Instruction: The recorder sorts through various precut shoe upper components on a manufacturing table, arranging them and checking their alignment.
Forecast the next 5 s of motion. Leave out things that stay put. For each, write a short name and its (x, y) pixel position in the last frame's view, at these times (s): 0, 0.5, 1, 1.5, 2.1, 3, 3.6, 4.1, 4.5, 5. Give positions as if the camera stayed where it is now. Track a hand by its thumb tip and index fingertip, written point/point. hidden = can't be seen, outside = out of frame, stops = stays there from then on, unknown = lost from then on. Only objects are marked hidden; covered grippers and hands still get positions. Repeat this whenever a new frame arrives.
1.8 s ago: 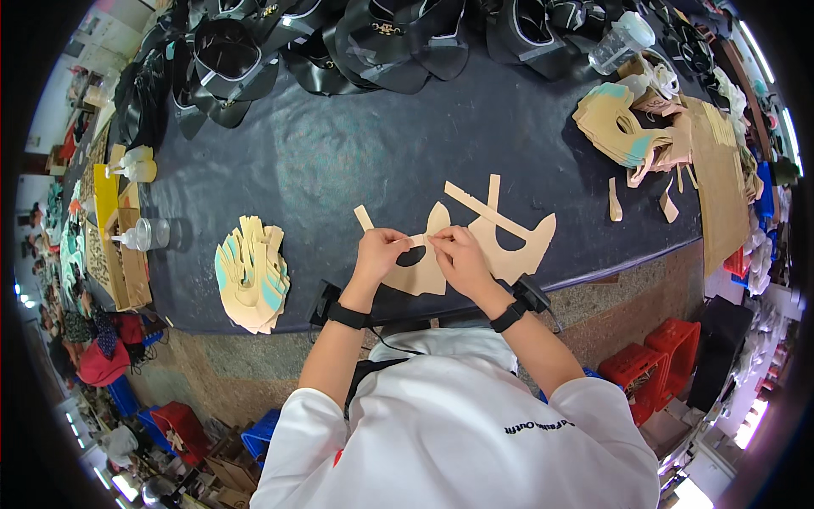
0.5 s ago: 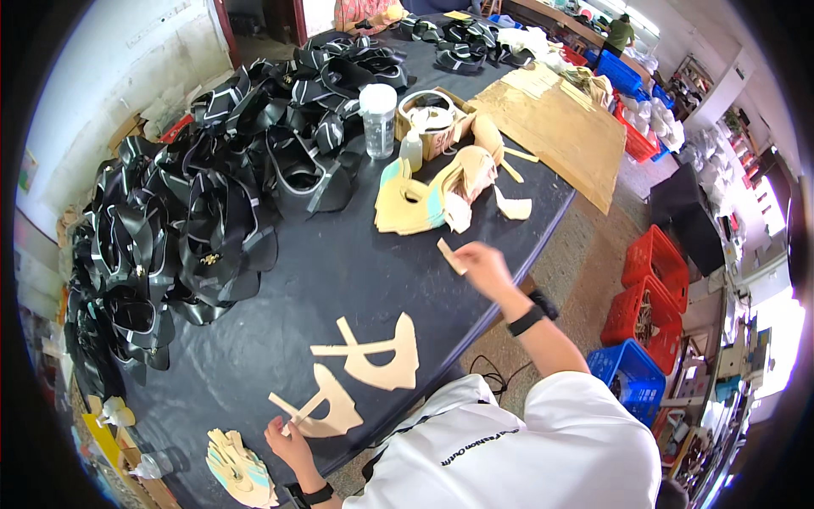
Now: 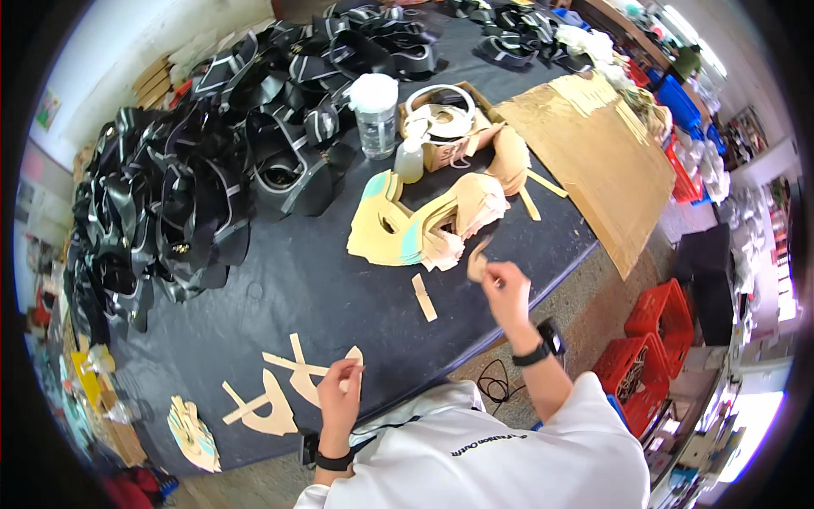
tan shoe upper with crossed straps: (315, 379) (315, 379) (315, 379) (315, 379) (315, 379) (342, 390) (345, 390) (346, 390) (331, 389) (331, 389)
pinkish-tan heel piece: (478, 262) (360, 359) (320, 395) (334, 368) (377, 284) (345, 309) (345, 310) (341, 313) (311, 334) (311, 334)
pinkish-tan heel piece: hidden (365, 366) (327, 398) (331, 368) (306, 251) (306, 251) (306, 251) (306, 251) (313, 243) (249, 342)
left hand: (357, 370)/(355, 362) (359, 380)/(363, 372) (315, 406)/(320, 401) (319, 368)/(326, 368) (306, 341)/(287, 336) (335, 340)/(337, 340) (333, 338)/(336, 339) (335, 340)/(326, 339) (245, 384)/(228, 383) (254, 372)/(254, 371)
right hand: (484, 276)/(485, 272) (372, 384)/(374, 371) (324, 409)/(331, 400) (356, 367)/(357, 362) (383, 302)/(380, 297) (354, 343)/(346, 333) (353, 345)/(344, 333) (356, 347)/(344, 332) (328, 256)/(323, 248) (266, 361)/(255, 353)

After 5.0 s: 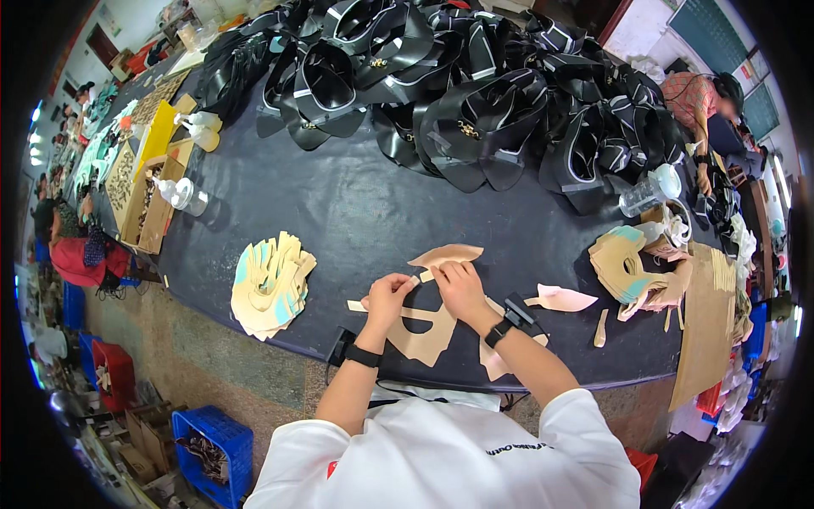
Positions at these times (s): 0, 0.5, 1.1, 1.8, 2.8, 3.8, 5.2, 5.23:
tan shoe upper with crossed straps: (424, 336) (418, 337) (419, 339) (416, 337) (417, 320) (602, 307) (606, 275) (605, 272)
pinkish-tan heel piece: (446, 256) (454, 257) (453, 260) (451, 260) (452, 257) (655, 332) (666, 290) (668, 286)
left hand: (411, 281)/(407, 280) (411, 275)/(408, 276) (410, 276)/(409, 280) (414, 277)/(405, 276) (435, 338)/(429, 328) (625, 310)/(634, 300) (599, 251)/(606, 226) (596, 250)/(603, 224)
right hand: (441, 283)/(436, 267) (440, 298)/(431, 277) (439, 299)/(430, 280) (437, 296)/(430, 280) (439, 290)/(425, 265) (659, 323)/(656, 323) (669, 273)/(671, 274) (670, 275)/(673, 277)

